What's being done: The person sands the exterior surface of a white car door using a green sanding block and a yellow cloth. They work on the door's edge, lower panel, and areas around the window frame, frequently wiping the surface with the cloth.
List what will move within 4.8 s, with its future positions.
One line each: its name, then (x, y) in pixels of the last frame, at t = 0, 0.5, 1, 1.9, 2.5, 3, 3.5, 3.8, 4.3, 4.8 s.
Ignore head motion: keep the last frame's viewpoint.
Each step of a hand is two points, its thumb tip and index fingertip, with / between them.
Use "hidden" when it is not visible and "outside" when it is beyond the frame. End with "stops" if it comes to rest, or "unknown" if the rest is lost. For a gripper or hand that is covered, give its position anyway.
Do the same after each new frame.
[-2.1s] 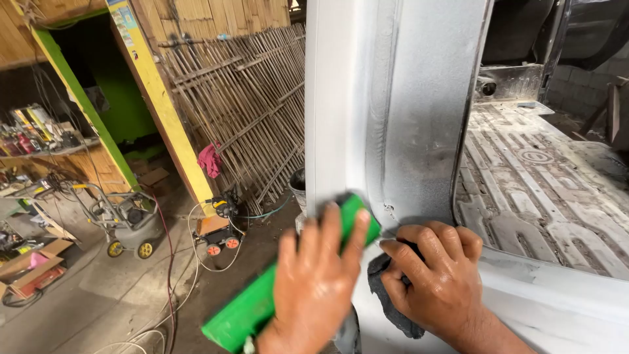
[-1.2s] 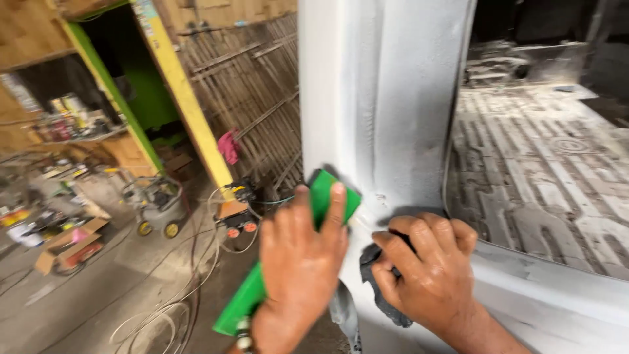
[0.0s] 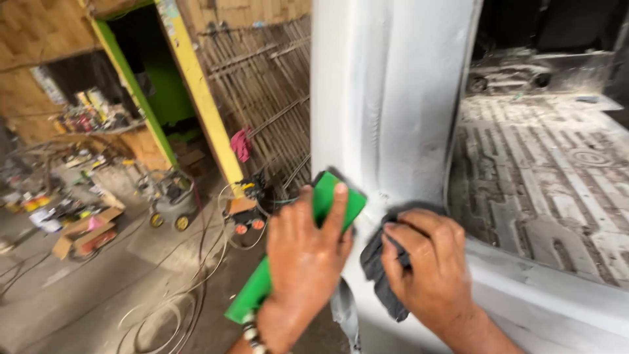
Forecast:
green sanding block: (296, 249) (274, 262) (279, 283) (269, 272) (291, 241) (315, 268) (336, 274) (343, 279) (342, 263) (352, 252)
dark gray and yellow cloth: (385, 264) (364, 257) (374, 283) (374, 278) (377, 279) (384, 283) (392, 286) (390, 286) (402, 273) (407, 275)
left hand: (349, 228)/(340, 185) (322, 253)/(302, 203) (324, 293)/(306, 212) (324, 289)/(342, 207) (347, 265)/(360, 211) (366, 284)/(370, 217) (370, 275)/(370, 218) (379, 283)/(370, 229) (391, 266)/(367, 215) (394, 246)/(362, 197)
right hand: (387, 237)/(392, 226) (362, 226)/(358, 213) (372, 258)/(366, 249) (382, 253)/(375, 246) (383, 256)/(378, 248) (389, 259)/(394, 253) (396, 254)/(403, 248) (400, 252)/(407, 249) (417, 246)/(418, 235) (417, 242)/(419, 231)

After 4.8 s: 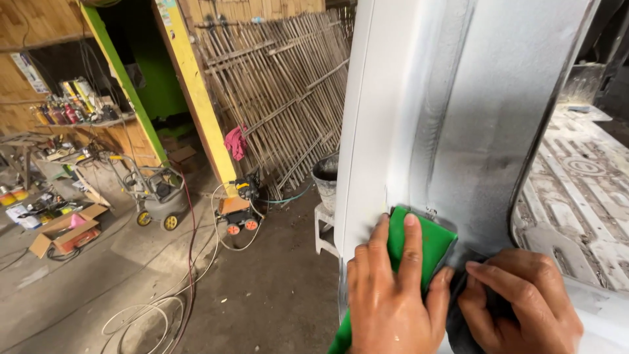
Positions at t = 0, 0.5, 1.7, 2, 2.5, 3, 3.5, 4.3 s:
green sanding block: (398, 280) (399, 281) (390, 311) (357, 319) (368, 317) (370, 319) (395, 305) (393, 297)
dark gray and yellow cloth: (466, 310) (469, 309) (454, 326) (415, 298) (404, 289) (401, 288) (389, 262) (371, 252)
left hand: (448, 274)/(410, 217) (445, 272)/(411, 216) (410, 333)/(392, 272) (367, 337)/(353, 287) (376, 332)/(364, 287) (385, 339)/(366, 293) (394, 301)/(396, 275) (393, 295)/(396, 279)
right hand: (474, 270)/(482, 260) (471, 272)/(480, 264) (452, 275)/(456, 271) (390, 252)/(393, 220) (386, 254)/(382, 227) (386, 252)/(392, 240) (385, 223)/(385, 214) (370, 217)/(374, 210)

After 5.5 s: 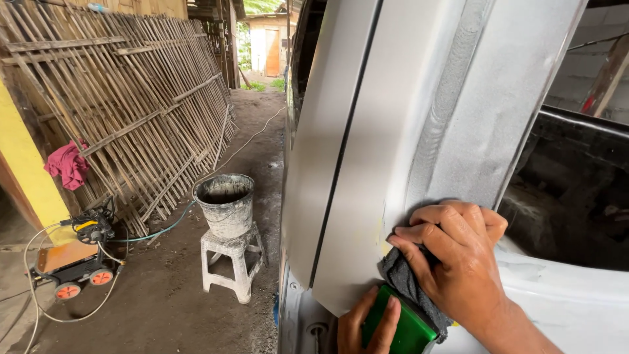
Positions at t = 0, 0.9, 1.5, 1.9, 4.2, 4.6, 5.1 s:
green sanding block: (398, 323) (367, 284) (401, 279) outside hidden (363, 273) (376, 300)
dark gray and yellow cloth: (411, 280) (468, 309) (496, 321) (465, 298) outside (489, 340) (477, 345)
left hand: (397, 317)/(396, 300) (417, 259)/(425, 220) (434, 243)/(442, 207) outside/(385, 336) unknown
right hand: (393, 242)/(403, 237) (456, 265)/(476, 256) (475, 269)/(496, 263) (452, 250)/(440, 232) outside (460, 342)/(471, 328) (450, 348)/(460, 334)

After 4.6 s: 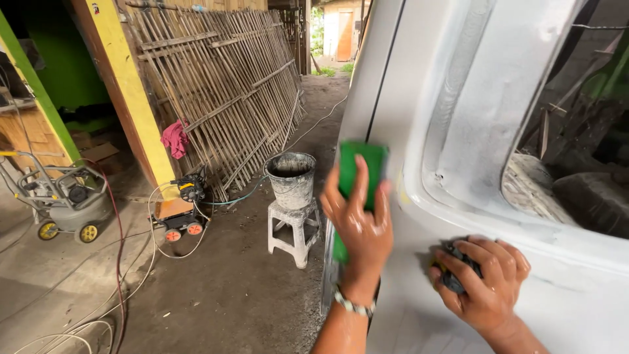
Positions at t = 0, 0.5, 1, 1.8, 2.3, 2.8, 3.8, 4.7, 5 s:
green sanding block: (358, 202) (362, 218) (369, 240) (344, 230) (375, 280) (405, 288) (468, 324) (388, 259) (443, 313)
dark gray and yellow cloth: (456, 265) (447, 269) (441, 273) (447, 278) (446, 279) (506, 307) (545, 324) (545, 321) (543, 317)
left hand: (393, 197)/(368, 168) (395, 205)/(370, 178) (401, 232)/(381, 203) (389, 231)/(365, 205) (395, 265)/(372, 241) (439, 286)/(422, 263) (485, 314)/(471, 293) (423, 270)/(406, 252) (472, 324)/(465, 304)
right hand: (434, 266)/(442, 254) (427, 270)/(434, 259) (422, 271)/(430, 260) (429, 277)/(434, 265) (427, 278)/(434, 267) (506, 301)/(507, 293) (548, 319)/(552, 316) (540, 316)/(548, 311) (545, 311)/(549, 307)

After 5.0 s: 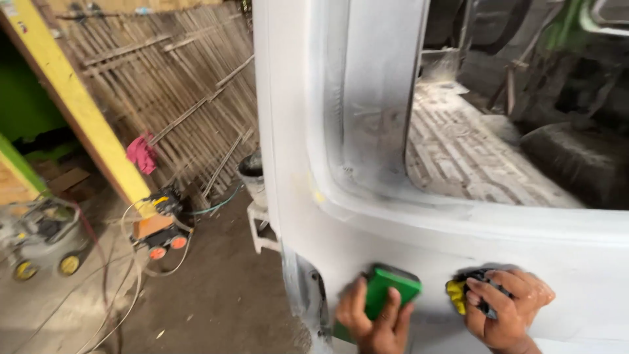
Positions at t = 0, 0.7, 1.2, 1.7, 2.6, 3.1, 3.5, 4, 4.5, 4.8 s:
green sanding block: (378, 303) (372, 317) outside outside outside outside outside (400, 313) (455, 299) (442, 291)
dark gray and yellow cloth: (472, 292) (460, 310) outside outside outside outside (355, 286) (350, 243) (340, 247) (332, 245)
left hand: (409, 308)/(396, 291) (400, 311)/(397, 296) outside outside outside outside (366, 311)/(376, 292) (353, 271)/(370, 250) (340, 273)/(357, 250) (335, 268)/(349, 246)
right hand: (475, 285)/(475, 281) (461, 307)/(463, 297) outside/(443, 326) outside outside outside outside (392, 301)/(431, 298) (450, 284)/(495, 279) (435, 259)/(477, 246)

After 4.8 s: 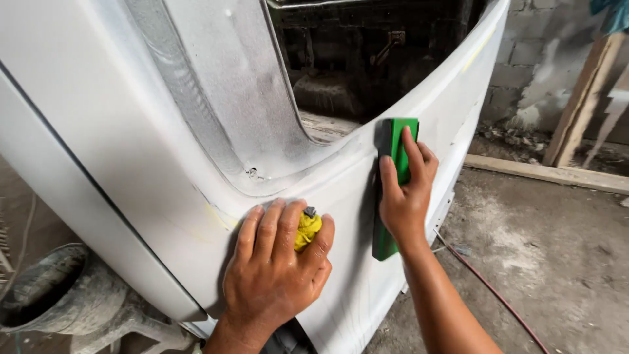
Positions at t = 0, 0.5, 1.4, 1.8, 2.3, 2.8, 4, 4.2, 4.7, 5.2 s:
green sanding block: (395, 189) (368, 232) (424, 142) (443, 142) (480, 110) (511, 108) (493, 90) (499, 90) (506, 93) (494, 81)
dark gray and yellow cloth: (306, 228) (325, 212) (378, 153) (427, 118) hidden hidden hidden hidden hidden (478, 83)
left hand: (322, 245)/(326, 212) (336, 215)/(331, 202) (412, 167)/(393, 144) (433, 119)/(427, 113) (480, 68)/(477, 65) (514, 32)/(512, 31) (486, 76)/(479, 79) (498, 67)/(491, 69) (510, 53)/(501, 52) (487, 85)/(478, 86)
right hand: (372, 173)/(392, 140) (367, 209)/(389, 185) (414, 146)/(432, 120) (431, 133)/(449, 110) (479, 91)/(490, 75) (510, 88)/(510, 80) (488, 78)/(493, 58) (498, 73)/(498, 59) (511, 68)/(508, 62) (483, 76)/(493, 56)

